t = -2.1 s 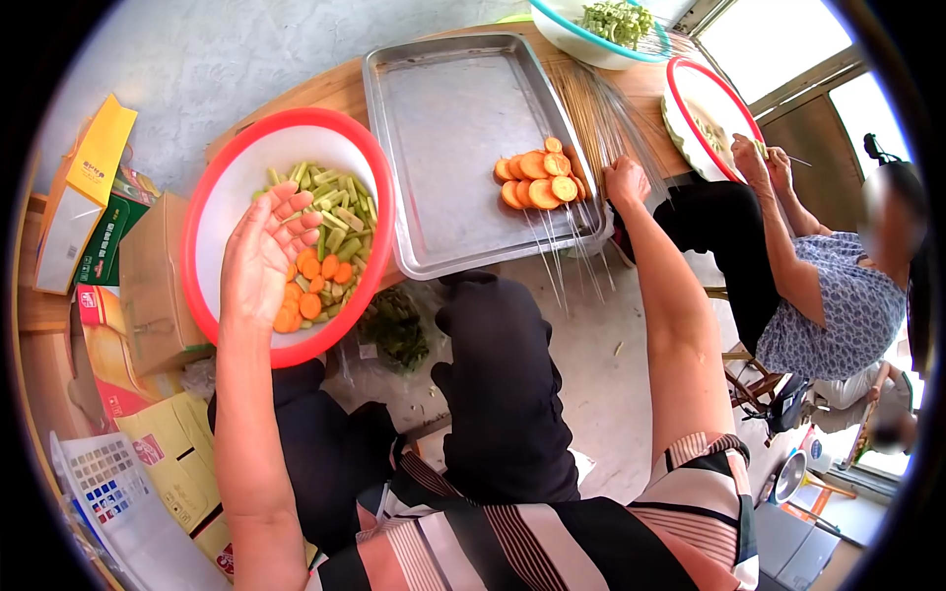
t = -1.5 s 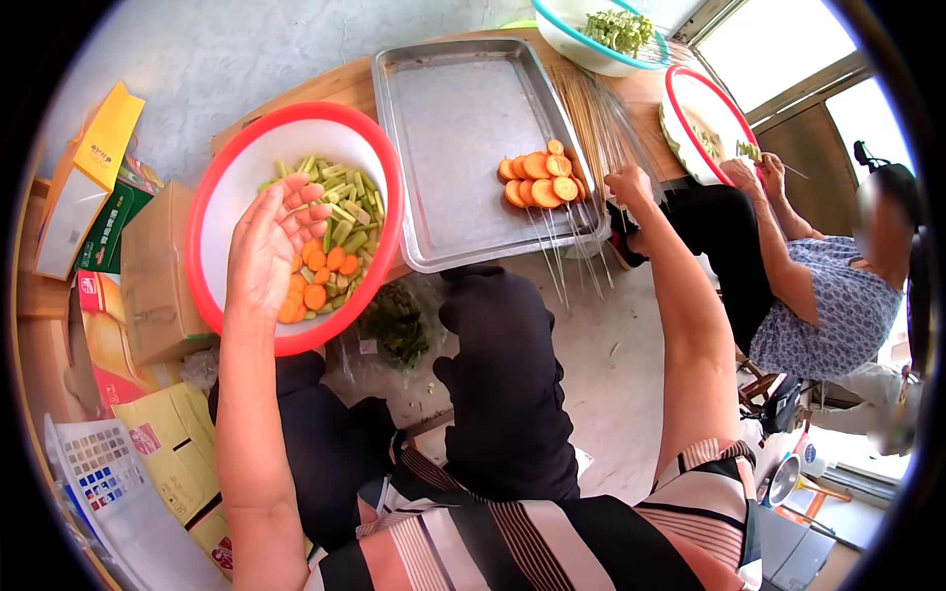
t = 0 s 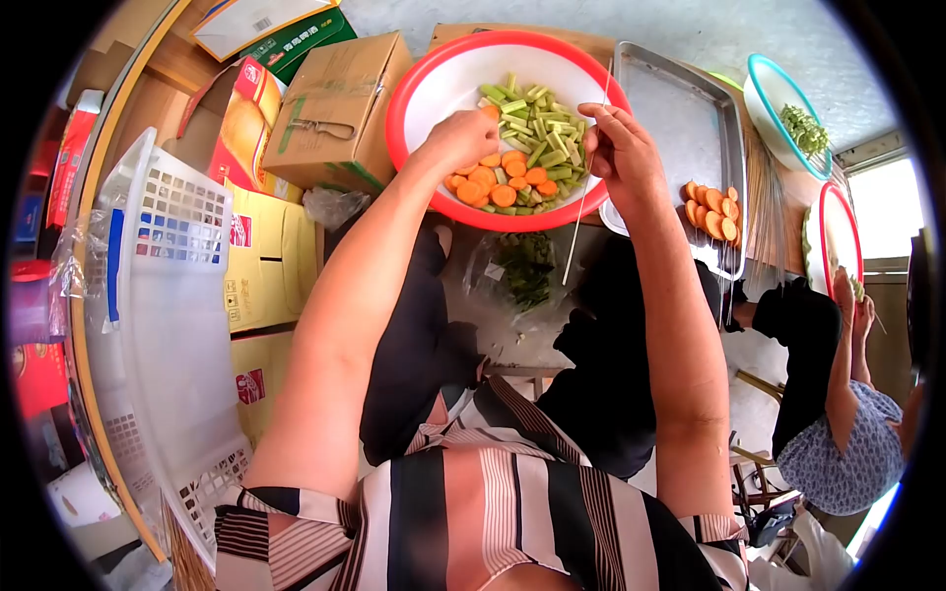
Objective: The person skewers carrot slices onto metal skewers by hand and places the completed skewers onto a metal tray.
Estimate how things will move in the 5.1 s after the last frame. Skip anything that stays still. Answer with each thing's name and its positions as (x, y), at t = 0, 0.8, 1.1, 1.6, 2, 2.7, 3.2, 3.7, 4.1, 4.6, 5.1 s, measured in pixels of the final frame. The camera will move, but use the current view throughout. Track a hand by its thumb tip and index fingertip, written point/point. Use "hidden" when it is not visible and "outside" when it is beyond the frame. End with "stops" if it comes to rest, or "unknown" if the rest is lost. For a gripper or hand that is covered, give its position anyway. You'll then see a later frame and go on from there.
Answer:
thin metal skewer: (588, 174) (567, 209) (552, 201) (555, 202) (555, 200) (557, 200) (561, 199) (561, 196) (562, 194) (561, 191) (554, 184)
round carrot slice: hidden (480, 83) (469, 73) (479, 75) (482, 75) (485, 71) (486, 71) (486, 69) (497, 72) (503, 71) (522, 83)
left hand: (498, 149)/(489, 151) (464, 71)/(493, 75) (452, 65)/(482, 62) (462, 66)/(493, 63) (465, 65)/(494, 60) (468, 60)/(501, 56) (471, 59)/(504, 54) (473, 59)/(505, 53) (477, 60)/(514, 54) (486, 61)/(525, 56) (502, 71)/(542, 70)
right hand: (600, 111)/(584, 114) (552, 134)/(533, 144) (526, 146)/(507, 153) (527, 140)/(506, 147) (527, 140)/(508, 147) (530, 138)/(508, 144) (532, 137)/(507, 140) (532, 129)/(511, 137) (532, 124)/(520, 132) (534, 122)/(514, 119) (533, 113)/(514, 114)

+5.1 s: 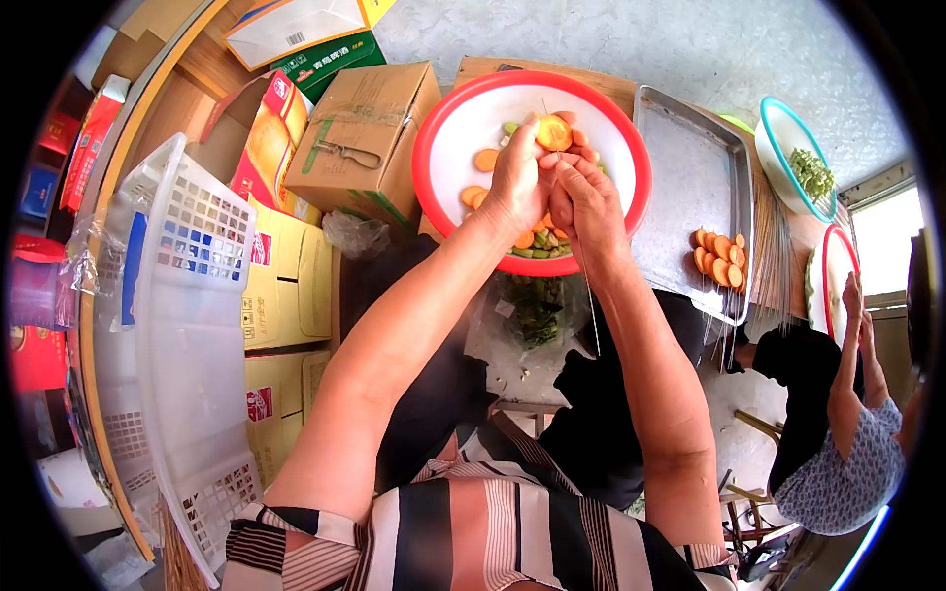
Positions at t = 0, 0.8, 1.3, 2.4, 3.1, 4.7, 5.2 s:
thin metal skewer: (576, 235) (581, 223) (602, 224) (605, 224) (574, 239) (552, 246) (553, 244)
round carrot slice: (553, 133) (557, 130) (583, 132) (577, 137) (534, 150) (509, 169) (515, 166)
round carrot slice: hidden hidden hidden (530, 138) (485, 95) (468, 109) (482, 109)
left hand: (535, 119)/(573, 121) (518, 109)/(558, 114) (510, 195)/(514, 197) (519, 131)/(525, 137) (477, 89)/(485, 92) (447, 96)/(483, 96) (460, 92)/(497, 99)
right hand: (563, 164)/(544, 164) (572, 168)/(556, 174) (596, 170)/(577, 174) (590, 177)/(574, 184) (558, 187)/(541, 200) (534, 203)/(521, 218) (540, 202)/(527, 214)

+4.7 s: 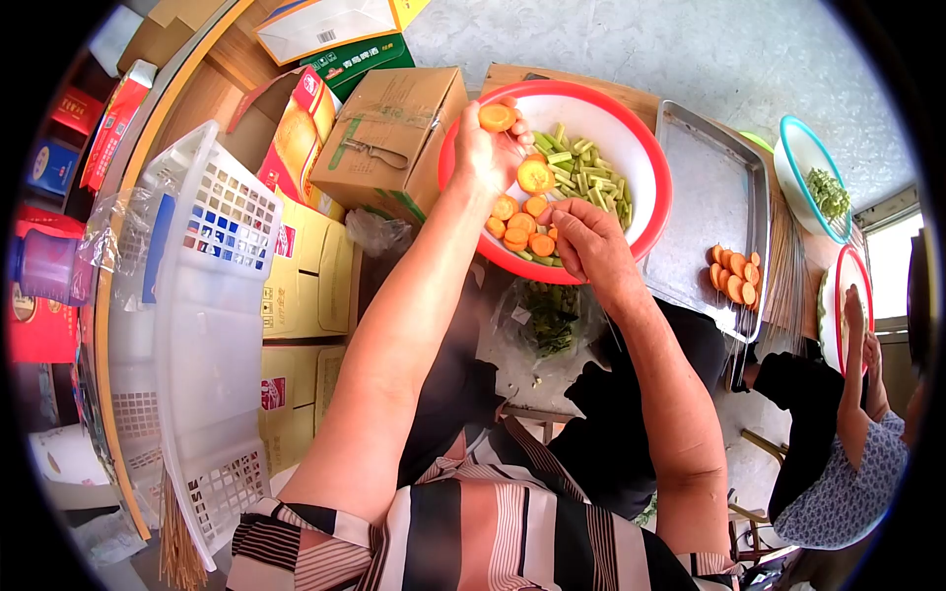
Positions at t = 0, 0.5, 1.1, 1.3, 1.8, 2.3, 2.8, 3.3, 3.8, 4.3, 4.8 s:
thin metal skewer: (573, 254) (575, 253) (576, 249) (576, 243) (576, 237) (567, 237) (678, 212) (741, 318) (736, 320) (738, 312) (738, 312)
round carrot slice: (535, 177) (541, 175) (543, 168) (546, 164) (545, 158) (533, 155) (668, 133) (746, 274) stops
round carrot slice: (497, 117) (510, 117) (524, 125) (532, 130) (531, 126) (518, 122) (659, 96) (745, 257) stops
left hand: (476, 102)/(512, 105) (489, 99)/(525, 108) (504, 106)/(538, 117) (512, 110)/(545, 121) (506, 106)/(551, 115) (481, 103)/(540, 103) (508, 96)/(508, 115) (529, 102)/(537, 113) (514, 103)/(544, 112) (493, 110)/(523, 117) (473, 108)/(503, 115)
right hand: (558, 211)/(544, 225) (564, 211)/(551, 222) (561, 203)/(547, 215) (563, 200)/(549, 211) (561, 196)/(544, 206) (548, 202)/(543, 210) (690, 200)/(680, 197) (748, 305)/(750, 308) (741, 306)/(742, 299) unknown

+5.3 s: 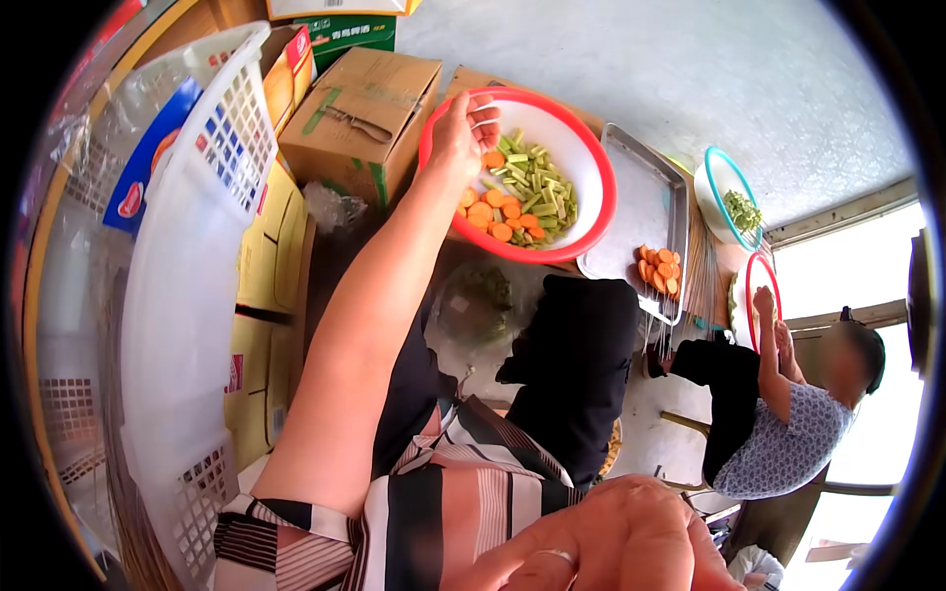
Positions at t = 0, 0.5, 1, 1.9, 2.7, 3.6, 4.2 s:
left hand: (462, 94)/(487, 102) (485, 94)/(508, 102) (527, 114)/(541, 124) (579, 136)/(587, 149) (595, 147)/(602, 162) (592, 153)/(596, 165) (608, 169)/(610, 184)
right hand: (733, 561)/outside (729, 340)/(710, 324) (694, 348)/(690, 343) (690, 296)/(687, 294) (690, 280)/(693, 284) (692, 309)/(691, 313) (689, 283)/(689, 292)

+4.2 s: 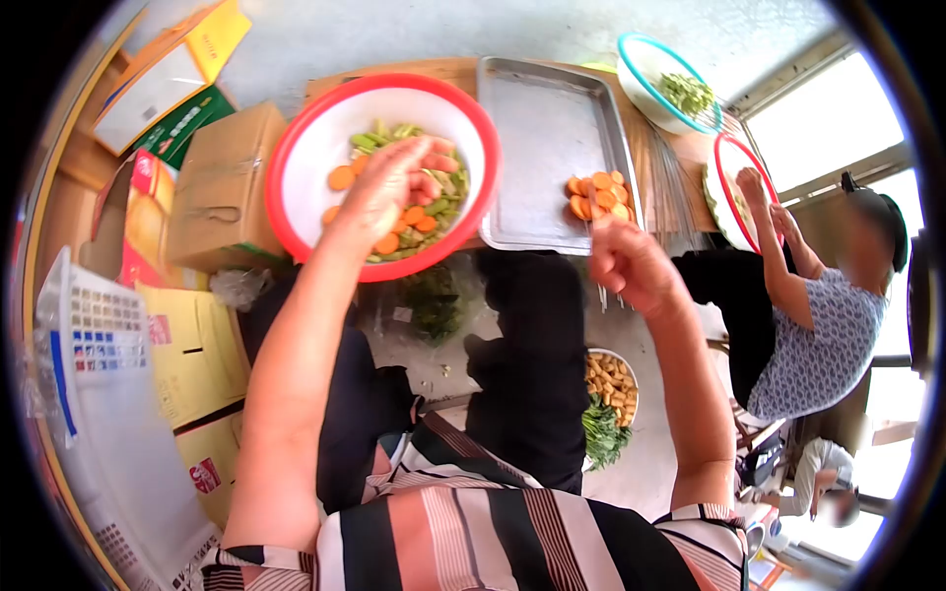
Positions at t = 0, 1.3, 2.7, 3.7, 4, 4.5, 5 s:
thin metal skewer: (606, 244) (438, 203) (407, 244) (416, 241) stops
large round carrot slice: hidden hidden (324, 129) (338, 129) (338, 129) (343, 126) (352, 127)
left hand: (423, 138)/(445, 149) (355, 220)/(356, 214) (291, 117)/(340, 109) (315, 118)/(348, 107) (318, 117)/(349, 105) (320, 117)/(353, 101) (331, 118)/(365, 100)
right hand: (601, 230)/(605, 244) (436, 139)/(423, 144) (372, 196)/(361, 212) (378, 188)/(363, 204) (379, 188)/(364, 204) (381, 189)/(368, 205) (382, 181)/(365, 192)

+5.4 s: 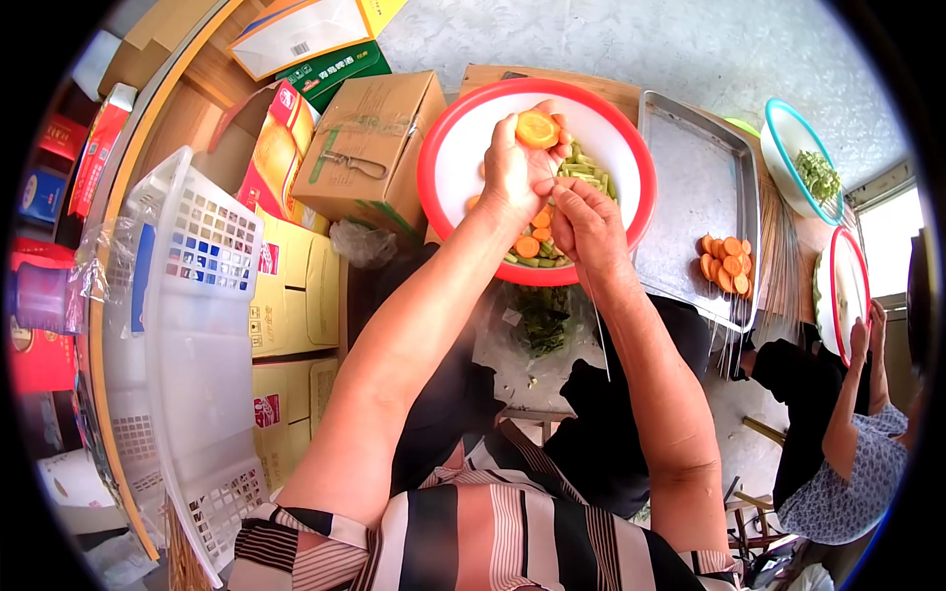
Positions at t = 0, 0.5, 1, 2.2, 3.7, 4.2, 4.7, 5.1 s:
thin metal skewer: (582, 256) (583, 249) (579, 251) (620, 224) (574, 251) (567, 253) stops
large round carrot slice: (537, 130) (551, 137) (537, 129) (607, 147) (535, 185) stops
left hand: (516, 114)/(555, 106) (528, 121)/(571, 115) (514, 112)/(555, 106) (495, 182)/(503, 166) (463, 106)/(509, 111) (468, 107)/(505, 110) (472, 107)/(510, 108) (478, 106)/(512, 108)
right hand: (560, 189)/(540, 194) (567, 180)/(548, 186) (562, 188)/(543, 197) (613, 180)/(598, 185) (554, 211)/(539, 227) (551, 214)/(535, 228) unknown

